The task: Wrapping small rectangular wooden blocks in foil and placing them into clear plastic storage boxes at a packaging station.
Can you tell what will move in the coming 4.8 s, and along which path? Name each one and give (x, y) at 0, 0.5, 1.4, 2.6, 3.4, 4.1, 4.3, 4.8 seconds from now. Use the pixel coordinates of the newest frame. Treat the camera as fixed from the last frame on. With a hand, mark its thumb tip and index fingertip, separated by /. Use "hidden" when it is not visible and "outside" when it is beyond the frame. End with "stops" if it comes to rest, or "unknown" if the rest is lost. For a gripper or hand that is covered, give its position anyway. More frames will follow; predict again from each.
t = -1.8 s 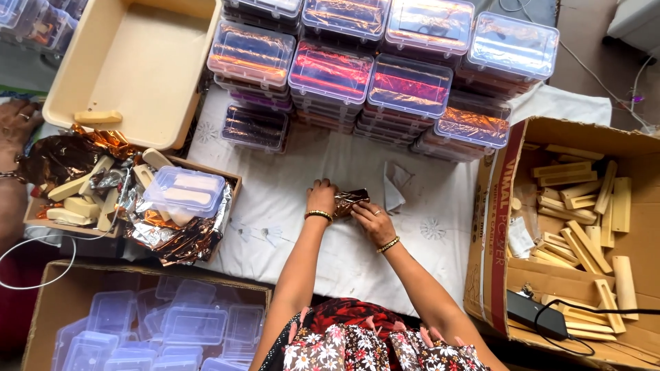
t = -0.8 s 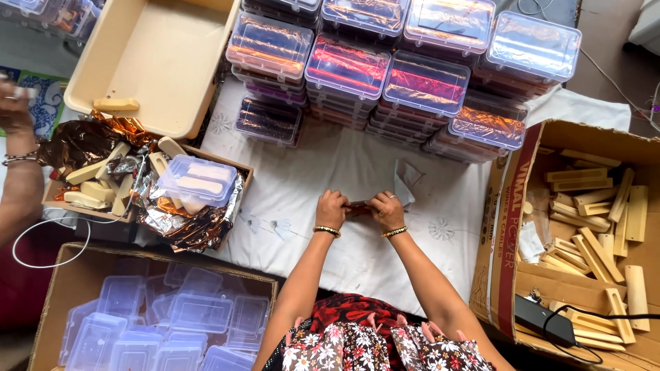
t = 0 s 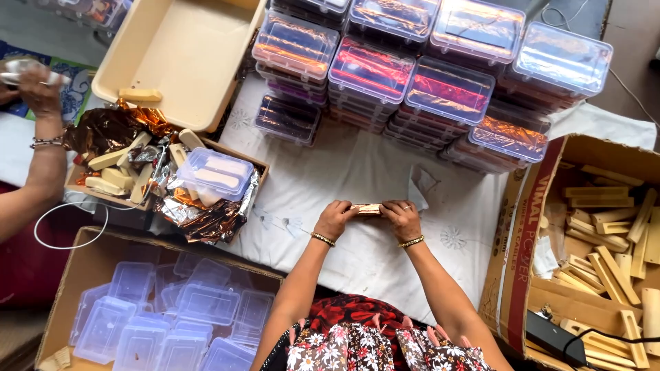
copper foil-wrapped wooden block: (367, 209) (357, 209) (343, 210) (347, 209) (387, 192) (346, 215) (349, 219) (352, 219)
clear plastic hinged box: hidden hidden hidden hidden (335, 186) (358, 195) stops
left hand: (347, 214)/(358, 207) (348, 212)/(358, 206) (237, 276)/(229, 272) (223, 295)/(225, 294) (327, 212)/(304, 199) (338, 229)/(325, 206) (336, 228)/(327, 203) (340, 228)/(340, 219)
right hand: (385, 211)/(382, 206) (363, 216)/(364, 202) (361, 213)/(356, 206) (364, 217)/(359, 205) (399, 205)/(404, 194) (360, 217)/(356, 208) stops

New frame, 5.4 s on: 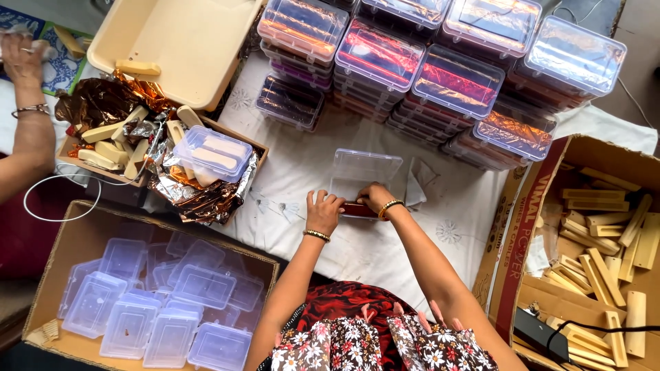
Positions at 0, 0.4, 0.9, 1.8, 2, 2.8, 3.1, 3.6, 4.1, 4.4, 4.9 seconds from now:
copper foil-wrapped wooden block: (356, 209) (355, 211) (357, 212) (349, 142) (350, 143) (344, 136) stops
clear plastic hinged box: (364, 185) (363, 184) (361, 189) (352, 127) (354, 128) (348, 124) stops
small white cloth: (418, 182) (418, 182) (418, 182) (418, 182) (418, 182) (418, 182) (418, 182) (385, 190) (362, 191) (378, 194) (366, 193)
left hand: (343, 208)/(344, 201) (343, 209)/(343, 204) (332, 220)/(312, 203) (333, 134)/(317, 137) (333, 138)/(318, 142) (216, 193)/(214, 187) (198, 203)/(190, 193) (355, 223)/(353, 213) (365, 221)/(364, 204) (369, 209)/(369, 204) (338, 221)/(344, 201)
right hand: (359, 202)/(358, 201) (363, 222)/(362, 206) (382, 201)/(406, 183) (372, 136)/(381, 108) (373, 143)/(385, 108) (399, 217)/(406, 196) (402, 211)/(410, 190) (384, 215)/(385, 198) (531, 191)/(539, 187) (620, 254)/(630, 249) (581, 267)/(606, 255)

